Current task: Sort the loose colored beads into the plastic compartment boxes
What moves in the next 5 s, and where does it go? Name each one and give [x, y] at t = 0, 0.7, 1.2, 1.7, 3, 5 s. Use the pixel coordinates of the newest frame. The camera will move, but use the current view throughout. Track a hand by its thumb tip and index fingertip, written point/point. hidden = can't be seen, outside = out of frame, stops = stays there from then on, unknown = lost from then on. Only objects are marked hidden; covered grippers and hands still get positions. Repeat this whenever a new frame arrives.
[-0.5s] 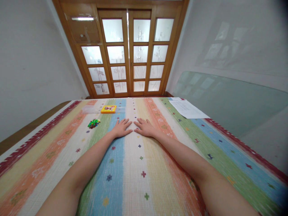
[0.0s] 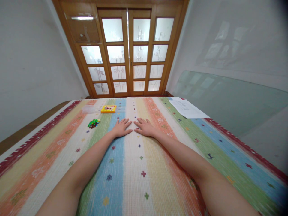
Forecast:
pile of colored beads: [94, 124] [94, 124] [94, 124] [94, 124] [138, 126] [136, 128]
yellow plastic box: [108, 109] [108, 109] [108, 109] [108, 109] [108, 109] [120, 108]
small clear plastic box: [121, 109] [121, 109] [121, 109] [121, 109] [121, 109] [132, 108]
small clear plastic box: [97, 110] [97, 110] [97, 110] [97, 110] [97, 110] [109, 110]
larger clear hinged plastic box: [88, 109] [88, 109] [88, 109] [88, 109] [88, 109] [102, 108]

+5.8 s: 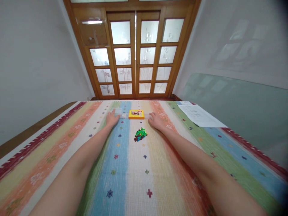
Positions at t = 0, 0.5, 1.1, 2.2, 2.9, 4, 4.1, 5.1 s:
yellow plastic box: [136, 115] [147, 115] stops
small clear plastic box: [148, 115] [157, 116] [158, 116] [147, 118] [151, 123] [145, 118] [146, 117] [162, 114]
small clear plastic box: [125, 115] [134, 116] [134, 116] hidden hidden hidden hidden hidden
larger clear hinged plastic box: [117, 112] [125, 113] [119, 115] stops
left hand: [120, 115]/[114, 110] [126, 116]/[121, 111] [110, 117]/[108, 114] [147, 120]/[144, 110] [152, 128]/[149, 115] [142, 118]/[140, 110] [143, 120]/[141, 111] [139, 124]/[141, 119]
right hand: [149, 119]/[150, 114] [159, 119]/[159, 116] [159, 119]/[159, 115] [149, 121]/[149, 115] [155, 118]/[153, 117] [148, 124]/[148, 126] [150, 123]/[149, 124] [152, 123]/[151, 119]

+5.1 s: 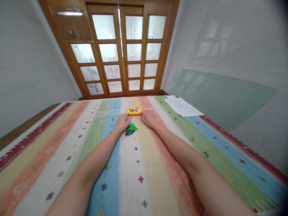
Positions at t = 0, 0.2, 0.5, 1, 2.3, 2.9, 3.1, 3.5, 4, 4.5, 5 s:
right hand: [141, 118]/[140, 114] [141, 118]/[141, 114] [142, 118]/[142, 114] [143, 113]/[144, 112] [141, 116]/[141, 116] [140, 117]/[139, 117] [140, 117]/[139, 118] [148, 113]/[147, 115] [145, 115]/[143, 115] stops

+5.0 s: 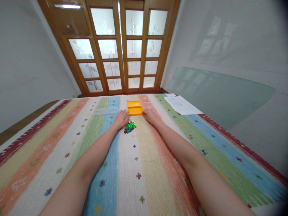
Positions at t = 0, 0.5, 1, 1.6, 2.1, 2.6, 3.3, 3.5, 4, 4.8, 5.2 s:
left hand: [129, 117]/[129, 113] [127, 116]/[129, 115] [127, 118]/[129, 114] [128, 119]/[129, 115] [128, 119]/[128, 116] [128, 119]/[127, 114] [128, 119]/[128, 114] [128, 119]/[128, 114] [129, 119]/[129, 114] [127, 116]/[127, 111] [123, 117]/[123, 110]

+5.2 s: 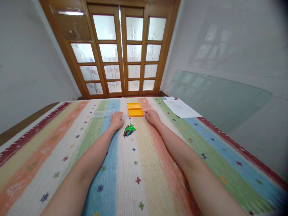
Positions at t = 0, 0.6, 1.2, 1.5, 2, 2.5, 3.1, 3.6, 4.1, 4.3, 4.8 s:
small clear plastic box: hidden [123, 114] [132, 117] [132, 116] [138, 117] [123, 111] stops
left hand: [122, 120]/[123, 113] [124, 116]/[123, 110] [134, 117]/[131, 111] [134, 118]/[132, 112] [135, 121]/[138, 115] [122, 114]/[123, 112] [120, 115]/[119, 112] [122, 117]/[122, 116] [123, 117]/[124, 116] [123, 117]/[124, 116] [124, 118]/[127, 118]
right hand: [146, 114]/[144, 113] [142, 116]/[141, 116] [137, 118]/[134, 116] [137, 117]/[134, 116] [142, 113]/[140, 113] [143, 115]/[142, 112] [142, 118]/[142, 117] stops

